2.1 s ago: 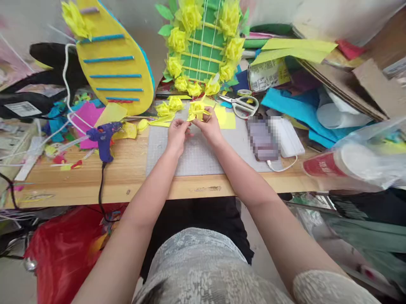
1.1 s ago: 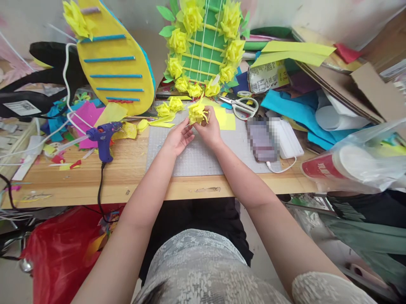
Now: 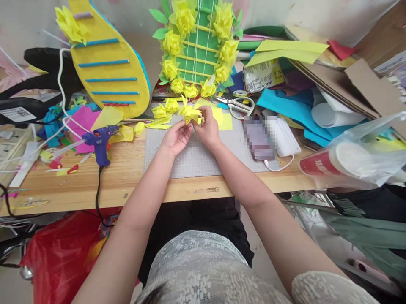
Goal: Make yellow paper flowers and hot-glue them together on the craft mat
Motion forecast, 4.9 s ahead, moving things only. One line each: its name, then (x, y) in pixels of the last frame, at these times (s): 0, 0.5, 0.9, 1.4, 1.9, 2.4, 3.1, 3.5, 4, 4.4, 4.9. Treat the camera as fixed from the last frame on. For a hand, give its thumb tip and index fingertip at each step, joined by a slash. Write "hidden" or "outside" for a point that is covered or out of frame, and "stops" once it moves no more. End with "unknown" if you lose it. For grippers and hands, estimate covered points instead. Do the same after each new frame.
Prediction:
yellow paper flower: (190, 113) (186, 112) (187, 114) (193, 112) (193, 113) (185, 111) (188, 110) (186, 112) (184, 109) (185, 112) (178, 109)
thin wooden stick: hidden hidden hidden (208, 111) (209, 112) (207, 113) (205, 114) (207, 113) (180, 120) (179, 121) (181, 124)
left hand: (185, 122)/(186, 120) (183, 121)/(184, 121) (183, 123)/(181, 122) (188, 124)/(183, 123) (190, 125)/(185, 121) (183, 124)/(172, 120) (182, 125)/(179, 122) (179, 123)/(177, 121) (178, 123)/(176, 119) (180, 122)/(175, 118) (175, 120)/(166, 122)
right hand: (189, 120)/(196, 110) (188, 123)/(193, 113) (189, 127)/(192, 113) (187, 118)/(195, 112) (191, 110)/(196, 114) (186, 120)/(199, 109) (189, 122)/(195, 118) (198, 111)/(202, 116) (185, 122)/(186, 122) (186, 122)/(190, 123) (182, 122)/(186, 127)

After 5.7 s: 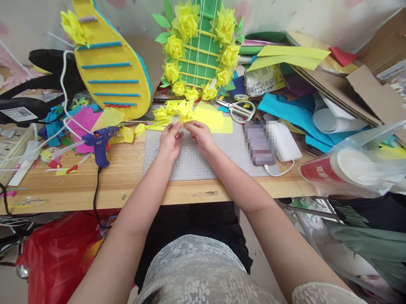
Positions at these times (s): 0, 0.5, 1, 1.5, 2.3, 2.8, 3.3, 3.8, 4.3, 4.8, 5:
yellow paper flower: (184, 112) (186, 115) (182, 116) (183, 117) (181, 117) (179, 115) (180, 116) (174, 114) (185, 121) stops
thin wooden stick: (185, 125) (187, 125) (180, 130) (184, 128) hidden hidden (184, 126) (180, 126) (193, 122) (196, 124) (196, 125)
left hand: (181, 121)/(174, 126) (178, 124)/(171, 126) (174, 120)/(170, 124) (178, 126)/(170, 126) (178, 125)/(169, 127) (178, 124)/(166, 130) (178, 124)/(170, 127) (171, 123)/(169, 123) (179, 128)/(182, 123) (183, 125)/(180, 124) (181, 124)/(178, 125)
right hand: (184, 124)/(186, 128) (183, 127)/(186, 128) (177, 130)/(185, 136) (184, 126)/(183, 133) (185, 128)/(193, 133) (183, 127)/(188, 129) (182, 124)/(190, 131) (180, 130)/(182, 127) (187, 124)/(187, 121) (184, 122)/(192, 125) (185, 126)/(191, 124)

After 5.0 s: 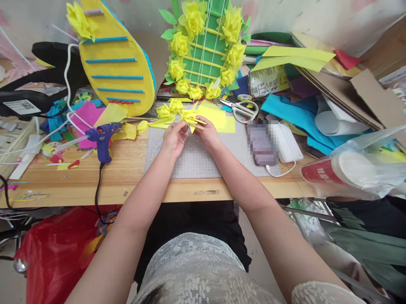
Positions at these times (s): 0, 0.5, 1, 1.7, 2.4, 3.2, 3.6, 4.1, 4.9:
yellow paper flower: (190, 118) (177, 112) (178, 112) (178, 112) (178, 114) (178, 115) (178, 116) (178, 115) (179, 123)
thin wooden stick: (199, 123) (186, 122) (187, 122) (182, 120) (182, 125) (184, 124) (184, 125) (183, 125) (198, 111)
left hand: (184, 122)/(181, 122) (176, 122)/(170, 124) (178, 119)/(167, 124) (178, 121)/(166, 124) (176, 121)/(166, 124) (171, 120)/(162, 121) (171, 122)/(160, 122) (173, 120)/(165, 122) (175, 123)/(170, 123)
right hand: (188, 124)/(194, 121) (187, 122)/(190, 124) (184, 121)/(191, 128) (187, 123)/(192, 130) (183, 127)/(187, 133) (188, 126)/(191, 131) (186, 128)/(190, 134) (185, 128)/(187, 131) (198, 116)/(197, 116)

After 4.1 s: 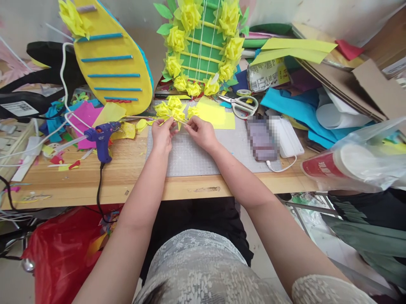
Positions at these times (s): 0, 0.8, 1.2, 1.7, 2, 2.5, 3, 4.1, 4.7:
yellow paper flower: (177, 112) (178, 120) (192, 118) stops
thin wooden stick: (182, 122) (196, 108) (201, 107) (205, 103) (206, 102) (206, 102) (202, 103) stops
left hand: (172, 118)/(164, 120) (173, 121)/(169, 121) (183, 116)/(176, 123) (188, 122)/(181, 125) (189, 121)/(181, 125) (185, 122)/(175, 123) (180, 120)/(171, 121) (186, 124)/(183, 122) (187, 125)/(182, 117)
right hand: (184, 126)/(187, 128) (197, 113)/(196, 113) (197, 113)/(200, 114) (200, 113)/(203, 113) (201, 113)/(204, 112) (199, 115)/(201, 114) (198, 118)/(197, 116) stops

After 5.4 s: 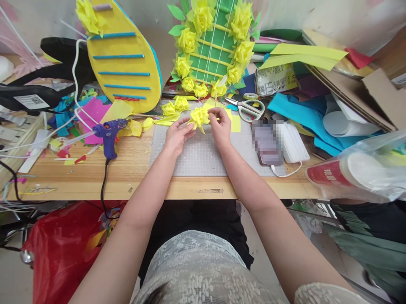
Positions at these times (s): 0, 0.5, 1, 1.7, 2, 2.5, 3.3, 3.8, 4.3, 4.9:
yellow paper flower: (199, 117) (184, 108) stops
thin wooden stick: (216, 103) (186, 121) (188, 121) (188, 122) (188, 123) (191, 123) (190, 120) (191, 120) (190, 119) (189, 123)
left hand: (193, 125)/(189, 119) (184, 116)/(176, 107) (187, 115)/(177, 107) (181, 116)/(168, 117) (181, 117)/(167, 119) (181, 118)/(171, 115) (177, 116)/(171, 115) (178, 118)/(167, 119) (189, 123)/(175, 113) (184, 117)/(172, 113)
right hand: (211, 113)/(209, 113) (191, 127)/(191, 126) (194, 124)/(193, 126) (189, 124)/(196, 125) (191, 121)/(195, 130) (188, 127)/(194, 127) (195, 122)/(198, 124) (196, 121)/(198, 127) (196, 120)/(199, 126) (187, 122)/(188, 133)

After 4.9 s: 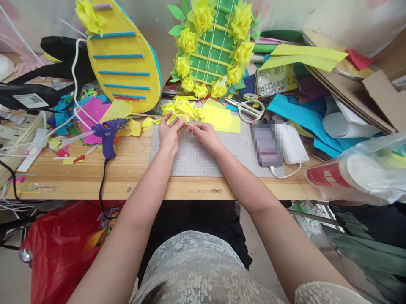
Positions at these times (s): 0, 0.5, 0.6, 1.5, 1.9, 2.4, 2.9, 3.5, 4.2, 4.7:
left hand: (184, 117)/(172, 113) (179, 115)/(167, 117) (180, 115)/(167, 118) (182, 115)/(170, 118) (181, 119)/(171, 118) (182, 117)/(170, 117) (180, 117)/(170, 118) (177, 120)/(163, 119) stops
right hand: (187, 122)/(187, 133) (186, 126)/(190, 126) (186, 126)/(192, 124) (185, 127)/(193, 121) (186, 124)/(193, 120) (189, 123)/(197, 117) (188, 126)/(197, 117) (186, 129)/(198, 110) (186, 126)/(198, 116) (185, 129)/(195, 119)

